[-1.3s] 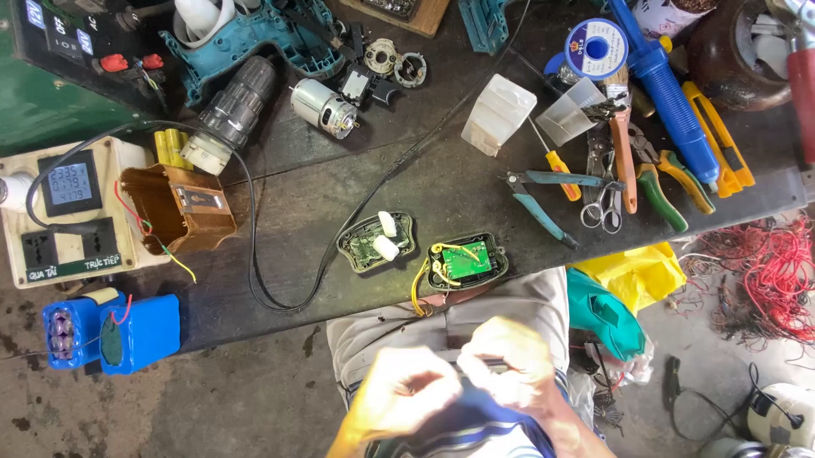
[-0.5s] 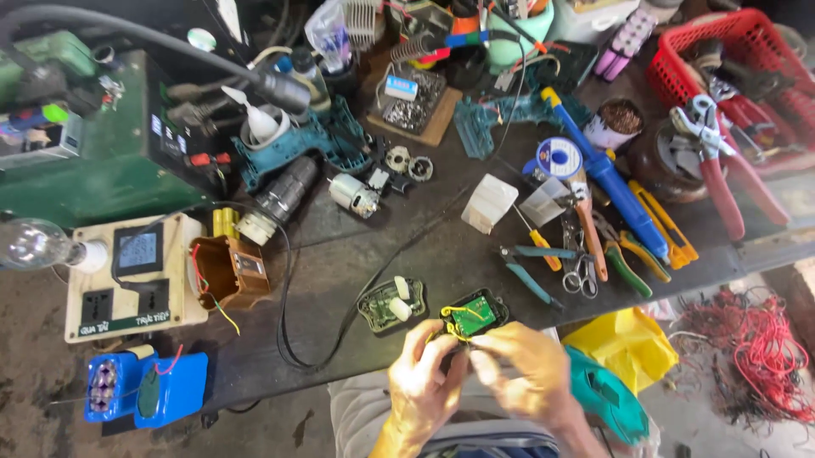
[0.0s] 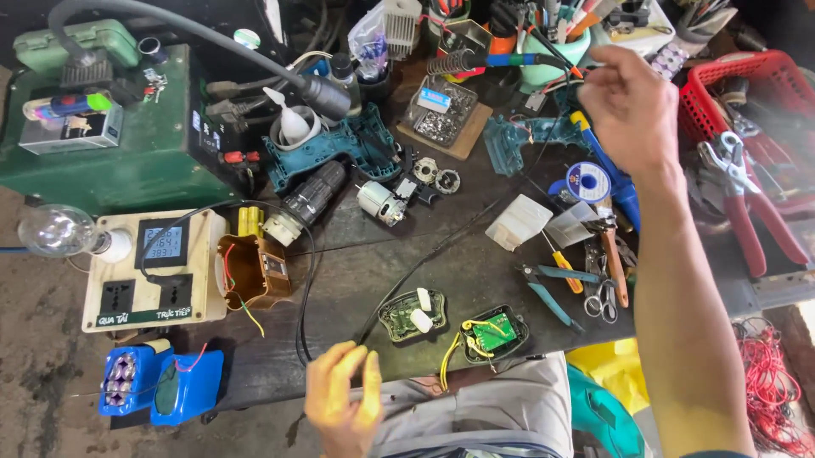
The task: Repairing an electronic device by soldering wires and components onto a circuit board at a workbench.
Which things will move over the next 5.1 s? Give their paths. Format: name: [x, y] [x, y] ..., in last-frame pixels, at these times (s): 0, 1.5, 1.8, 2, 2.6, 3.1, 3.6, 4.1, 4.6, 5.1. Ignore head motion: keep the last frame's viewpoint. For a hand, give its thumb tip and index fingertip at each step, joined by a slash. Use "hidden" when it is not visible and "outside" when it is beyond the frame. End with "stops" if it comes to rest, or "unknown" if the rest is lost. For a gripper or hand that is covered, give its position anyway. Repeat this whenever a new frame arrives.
soldering iron with blue and green handle: [507, 60] [572, 24] [565, 138] [493, 136] [476, 120] [479, 118] [486, 114] [482, 121] [484, 124] [483, 136]
left hand: [376, 354]/[368, 350] [290, 420]/[290, 415] [328, 444]/[330, 446] [348, 447]/[349, 436] [351, 440]/[351, 424] [363, 450]/[375, 441] [383, 457]/[374, 450] [385, 444]/[375, 435] [384, 434]/[377, 434] [386, 430]/[382, 427]
right hand: [592, 86]/[594, 55] outside/[590, 25] [549, 115]/[564, 124] [467, 134]/[465, 122] [452, 122]/[450, 122] [468, 127]/[462, 122] [457, 118]/[461, 118] [464, 127]/[458, 120] [471, 132]/[462, 121] [471, 141]/[459, 132]

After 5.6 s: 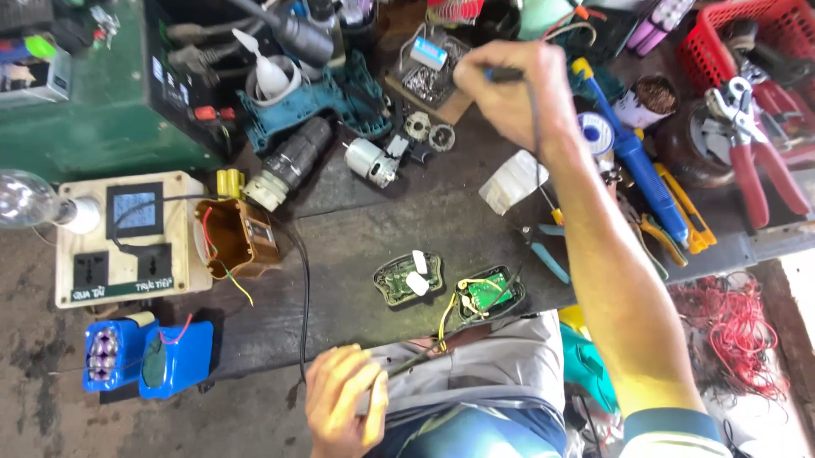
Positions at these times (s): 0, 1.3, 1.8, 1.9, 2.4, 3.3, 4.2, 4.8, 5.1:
soldering iron with blue and green handle: [494, 74] [611, 341] [582, 345] [577, 341] [582, 338] [580, 333] [522, 280] stops
left hand: [381, 375]/[377, 371] [458, 309]/[463, 301] [496, 322]/[501, 312] [492, 328]/[506, 321] [489, 339]/[497, 330] [507, 283]/[509, 276] [493, 282]/[494, 286] stops
right hand: [465, 70]/[458, 71] [625, 385]/[625, 371] [577, 373]/[579, 373] [569, 370]/[574, 367] [590, 369]/[587, 360] [569, 357]/[583, 353] [515, 321]/[514, 310] [504, 303]/[513, 302] [514, 316]/[516, 309]

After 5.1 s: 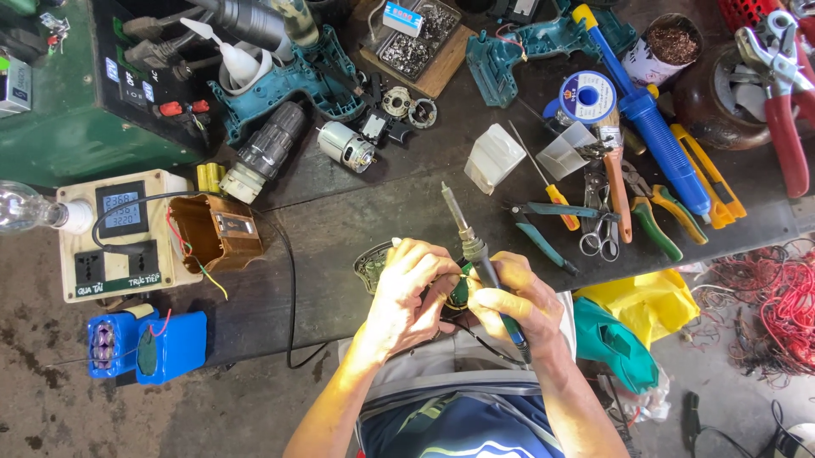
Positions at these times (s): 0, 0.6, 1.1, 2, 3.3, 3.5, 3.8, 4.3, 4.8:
green circuit board with yellow wires in black case: [460, 285] [459, 285] [462, 285] [460, 278] [450, 259] [449, 259] [447, 257] stops
right hand: [476, 306]/[476, 300] [465, 288]/[471, 293] [470, 292]/[477, 302] [465, 292]/[477, 296] [464, 291]/[474, 300] [464, 285]/[471, 297] [462, 275]/[471, 290] [461, 289]/[472, 298] [462, 286]/[476, 294]

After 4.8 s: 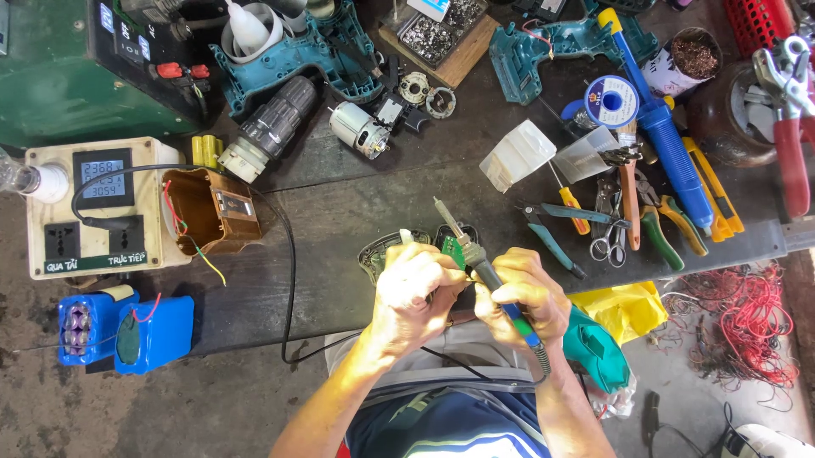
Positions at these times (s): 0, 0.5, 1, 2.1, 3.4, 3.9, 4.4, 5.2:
soldering iron with blue and green handle: [489, 276] [486, 276] [490, 272] [500, 280] [580, 317] [604, 348] [575, 344] [586, 365]
small blue and white flux box: [429, 6] [429, 6] [429, 6] [429, 6] [429, 6] [431, 3] [430, 43] [448, 164]
left hand: [464, 275]/[461, 284] [465, 278]/[468, 283] [461, 275]/[464, 280] [457, 277]/[460, 279] [452, 247]/[453, 231] [407, 29]/outside [393, 79]/[403, 71] [449, 178]/[451, 130]
right hand: [474, 286]/[490, 295] [474, 283]/[487, 297] [475, 282]/[492, 294] [484, 296]/[489, 300] [552, 369]/[566, 355] [608, 390]/[596, 376] [580, 391]/[573, 373] [580, 405]/[580, 388]

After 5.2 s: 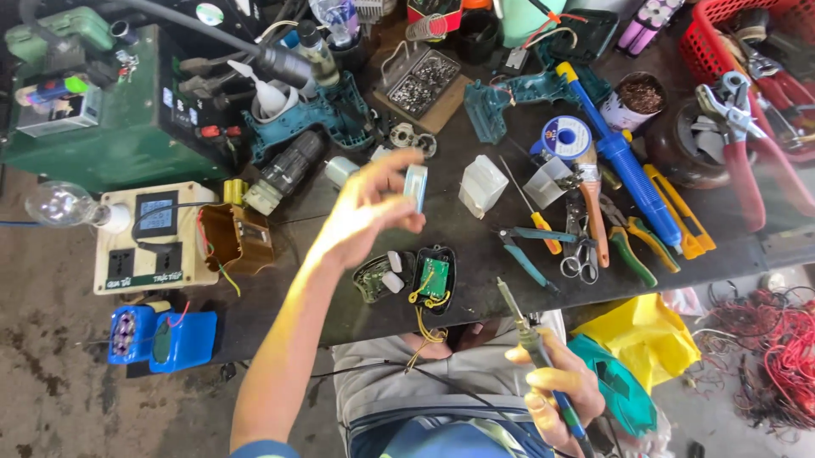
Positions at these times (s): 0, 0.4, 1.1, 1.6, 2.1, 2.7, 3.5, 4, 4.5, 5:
soldering iron with blue and green handle: [540, 359] [526, 367] [522, 346] [524, 346] [510, 352] [492, 350] [488, 344] [483, 340] [484, 338] [480, 344]
small blue and white flux box: [415, 188] [415, 252] [400, 250] [411, 260] stops
left hand: [415, 199]/[419, 162] [427, 253]/[412, 243] [397, 245]/[399, 228] [431, 289]/[414, 250] [432, 279]/[415, 255] [431, 280]/[414, 264] [429, 280]/[416, 266] [423, 277]/[416, 266] stops
right hand: [534, 395]/[535, 379] [518, 399]/[517, 386] [518, 381]/[511, 365] [539, 377]/[526, 340] [516, 368]/[510, 337] [486, 344]/[478, 339] [481, 332]/[469, 334] [477, 335]/[465, 333] [476, 338]/[464, 332] [467, 349]/[458, 334]

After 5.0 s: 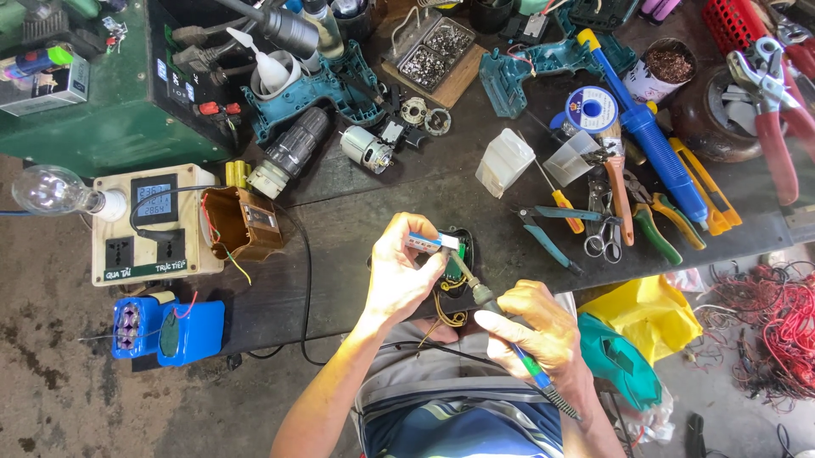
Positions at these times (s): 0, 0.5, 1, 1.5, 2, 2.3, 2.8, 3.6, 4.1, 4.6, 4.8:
soldering iron with blue and green handle: [504, 324] [506, 320] [544, 319] [568, 321] [612, 322] [687, 333] [681, 359] [575, 324] [542, 335] [533, 292] [539, 291]
small blue and white flux box: [433, 242] [434, 235] [430, 218] [433, 195] stops
blue spool of solder wire: [591, 109] [591, 109] [591, 109] [591, 109] [591, 109] [591, 109] [602, 120] [492, 341] [433, 348] [381, 265] [390, 259]
left hand: [440, 255]/[434, 242] [442, 252]/[433, 235] [437, 237]/[439, 202] [425, 191]/[427, 179] [448, 128]/[449, 122] [623, 123]/[628, 108] [624, 116]/[609, 90] [491, 399]/[480, 337] [444, 372]/[438, 325] [416, 279]/[411, 263] [425, 268]/[416, 252]
right hand: [491, 330]/[481, 315] [492, 322]/[481, 310] [535, 323]/[531, 317] [569, 340]/[559, 322] [633, 354]/[622, 328] [693, 374]/[694, 343] [693, 398]/[685, 368] [517, 376]/[583, 325] [545, 379]/[545, 334] [524, 298]/[532, 284] [519, 294]/[534, 282]

